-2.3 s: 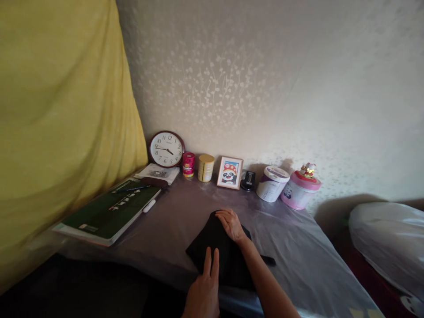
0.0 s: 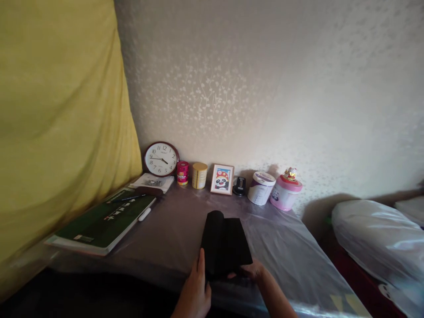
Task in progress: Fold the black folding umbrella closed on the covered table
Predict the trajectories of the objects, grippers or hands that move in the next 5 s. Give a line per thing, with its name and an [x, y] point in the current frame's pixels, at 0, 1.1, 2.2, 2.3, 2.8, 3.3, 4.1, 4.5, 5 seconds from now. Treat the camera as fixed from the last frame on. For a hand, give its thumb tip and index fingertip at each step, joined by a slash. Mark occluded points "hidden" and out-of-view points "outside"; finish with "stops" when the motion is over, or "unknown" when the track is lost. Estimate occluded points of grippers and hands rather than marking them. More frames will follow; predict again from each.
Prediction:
left hand: [203, 284]/[201, 249] [201, 290]/[205, 252] [200, 294]/[215, 254] [200, 294]/[214, 254] [200, 293]/[210, 251] [199, 288]/[208, 251] [199, 292]/[209, 252] [199, 292]/[208, 254] [202, 284]/[204, 260]

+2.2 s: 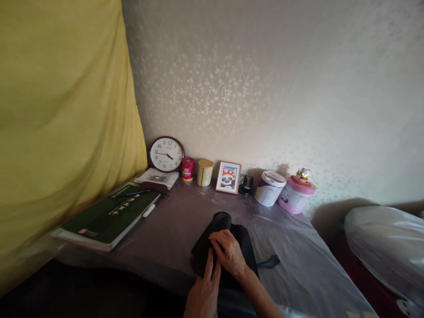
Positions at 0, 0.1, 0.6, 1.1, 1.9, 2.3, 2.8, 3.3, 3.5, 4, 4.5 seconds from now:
left hand: [204, 299]/[220, 257] [203, 299]/[219, 257] [204, 298]/[215, 254] [203, 293]/[213, 254] [203, 298]/[213, 255] [202, 298]/[213, 257] [207, 290]/[208, 263] [206, 291]/[215, 254] [204, 293]/[212, 256] [203, 288]/[213, 252] [206, 295]/[213, 251]
right hand: [213, 239]/[207, 238] [215, 240]/[208, 239] [217, 212]/[213, 213] [252, 238]/[247, 242] [244, 228]/[242, 237] [221, 218]/[219, 223] [212, 225]/[209, 231] [206, 238]/[201, 243] [210, 247]/[203, 247] [219, 214]/[215, 215] [247, 232]/[244, 236]

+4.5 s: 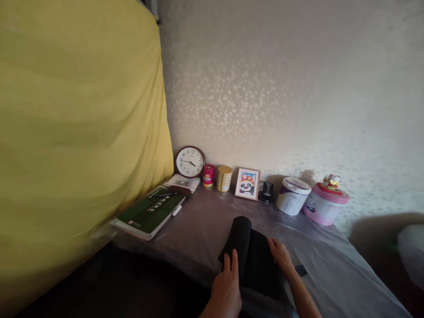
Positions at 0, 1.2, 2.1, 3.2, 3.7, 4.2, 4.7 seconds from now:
left hand: [229, 291]/[234, 251] [227, 289]/[233, 252] [228, 288]/[230, 261] [227, 283]/[227, 258] [227, 282]/[227, 259] [229, 284]/[223, 249] [233, 283]/[236, 268]
right hand: [269, 239]/[265, 244] [244, 223]/[242, 224] [235, 229]/[235, 225] [235, 223]/[229, 224] [228, 245]/[220, 250] [227, 254]/[218, 253] [222, 248]/[213, 246]

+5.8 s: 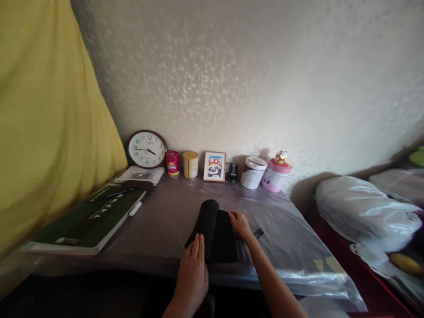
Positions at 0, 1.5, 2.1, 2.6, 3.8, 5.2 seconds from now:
black folding umbrella: [210, 232] [206, 232] [206, 230] [208, 232] [205, 231] [201, 228]
left hand: [199, 263]/[202, 237] [198, 263]/[194, 238] [197, 263]/[201, 239] [199, 263]/[200, 237] [198, 260]/[193, 235] [193, 260]/[193, 235]
right hand: [231, 214]/[228, 214] [203, 216]/[200, 209] [205, 234]/[197, 230] [209, 201]/[204, 199] [214, 212]/[213, 208] [199, 232]/[192, 228]

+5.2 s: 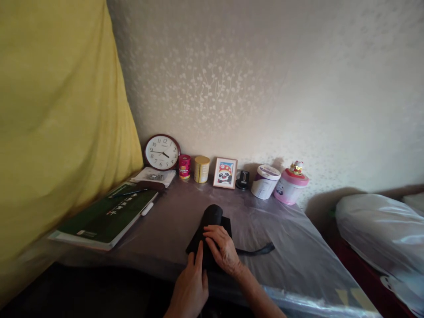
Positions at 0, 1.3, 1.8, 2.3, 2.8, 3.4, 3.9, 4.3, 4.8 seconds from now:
left hand: [200, 269]/[201, 243] [201, 269]/[199, 242] [201, 269]/[198, 243] [198, 265]/[197, 240] [195, 264]/[193, 242] [196, 267]/[200, 239] [194, 265]/[195, 239] [193, 262]/[192, 238] [192, 260]/[190, 238]
right hand: [208, 240]/[201, 235] [226, 218]/[222, 220] [223, 225]/[219, 216] [218, 226]/[211, 224] [208, 222]/[203, 223] [207, 223]/[201, 222] [204, 220]/[200, 213] [227, 210]/[223, 208] [219, 222]/[214, 218]

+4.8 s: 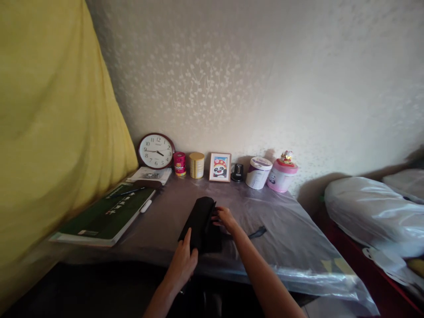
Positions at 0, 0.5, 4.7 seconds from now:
black folding umbrella: [201, 225] [200, 225] [225, 233]
left hand: [193, 247]/[189, 228] [194, 248]/[190, 228] [232, 273]/[218, 244]
right hand: [216, 212]/[212, 209] [211, 212]/[207, 210] [226, 217]/[221, 217]

